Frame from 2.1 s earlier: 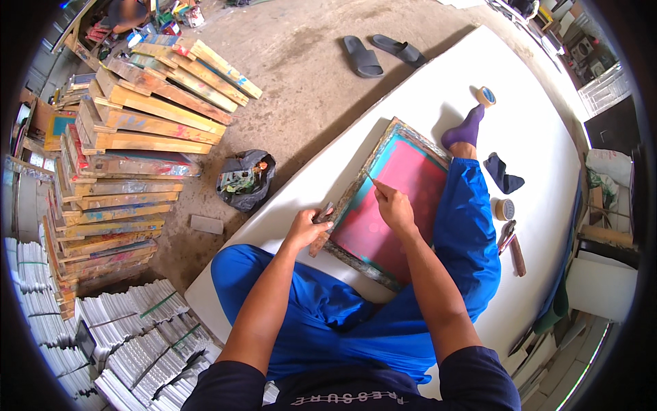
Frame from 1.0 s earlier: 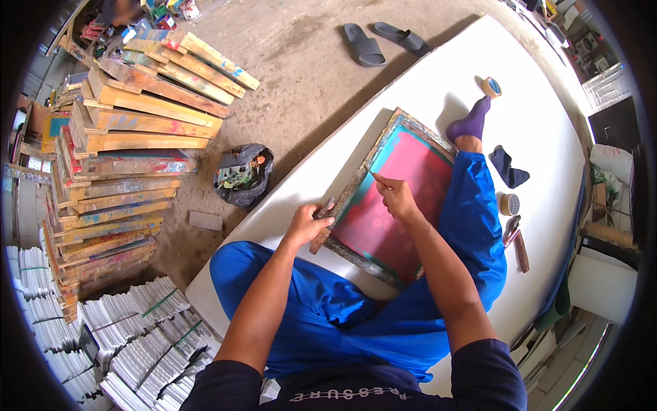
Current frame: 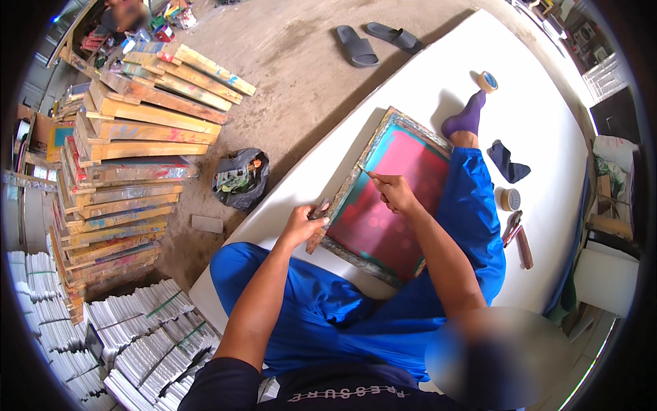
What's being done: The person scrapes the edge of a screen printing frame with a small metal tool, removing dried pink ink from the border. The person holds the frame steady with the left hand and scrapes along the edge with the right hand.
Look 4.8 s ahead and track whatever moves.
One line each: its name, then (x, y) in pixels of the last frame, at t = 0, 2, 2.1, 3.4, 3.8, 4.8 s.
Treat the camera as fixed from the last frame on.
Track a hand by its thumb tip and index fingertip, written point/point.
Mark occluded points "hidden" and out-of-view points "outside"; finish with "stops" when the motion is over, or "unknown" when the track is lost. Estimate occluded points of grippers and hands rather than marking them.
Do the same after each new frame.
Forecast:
thin metal scraping tool: (369, 174) (368, 185) (367, 185) (359, 187) (316, 199) (303, 198)
dark metal pliers: (318, 211) (318, 214) (318, 213) (319, 211) (291, 200) (232, 189)
left hand: (328, 219)/(327, 207) (329, 220)/(328, 209) (328, 220)/(327, 209) (328, 216)/(325, 211) (301, 190)/(310, 190) (243, 180)/(243, 187)
right hand: (378, 183)/(372, 175) (376, 195)/(371, 183) (375, 199)/(370, 186) (367, 204)/(362, 188) (333, 218)/(321, 200) (318, 217)/(310, 200)

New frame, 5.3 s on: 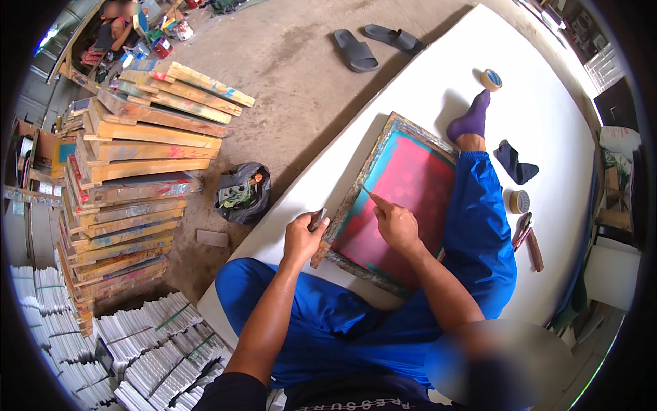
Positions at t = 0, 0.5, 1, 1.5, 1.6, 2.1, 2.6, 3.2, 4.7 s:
thin metal scraping tool: (369, 192) (363, 195) (360, 193) (352, 186) (351, 184) (359, 193) (361, 192) (359, 193) (359, 185)
dark metal pliers: (316, 220) (328, 224) (329, 223) (326, 221) (326, 221) (326, 222) (328, 221) stops
left hand: (327, 219)/(319, 216) (339, 228)/(331, 216) (338, 231)/(333, 217) (336, 228)/(330, 219) (337, 229)/(330, 221) (337, 230)/(329, 221) (337, 227)/(329, 213) (335, 227)/(327, 217) (339, 226)/(332, 217)
right hand: (377, 210)/(374, 195) (373, 213)/(368, 197) (367, 211)/(363, 193) (361, 203)/(353, 188) (358, 200)/(352, 184) (368, 214)/(363, 196) (370, 205)/(364, 191) (365, 207)/(362, 192) (368, 196)/(361, 185)

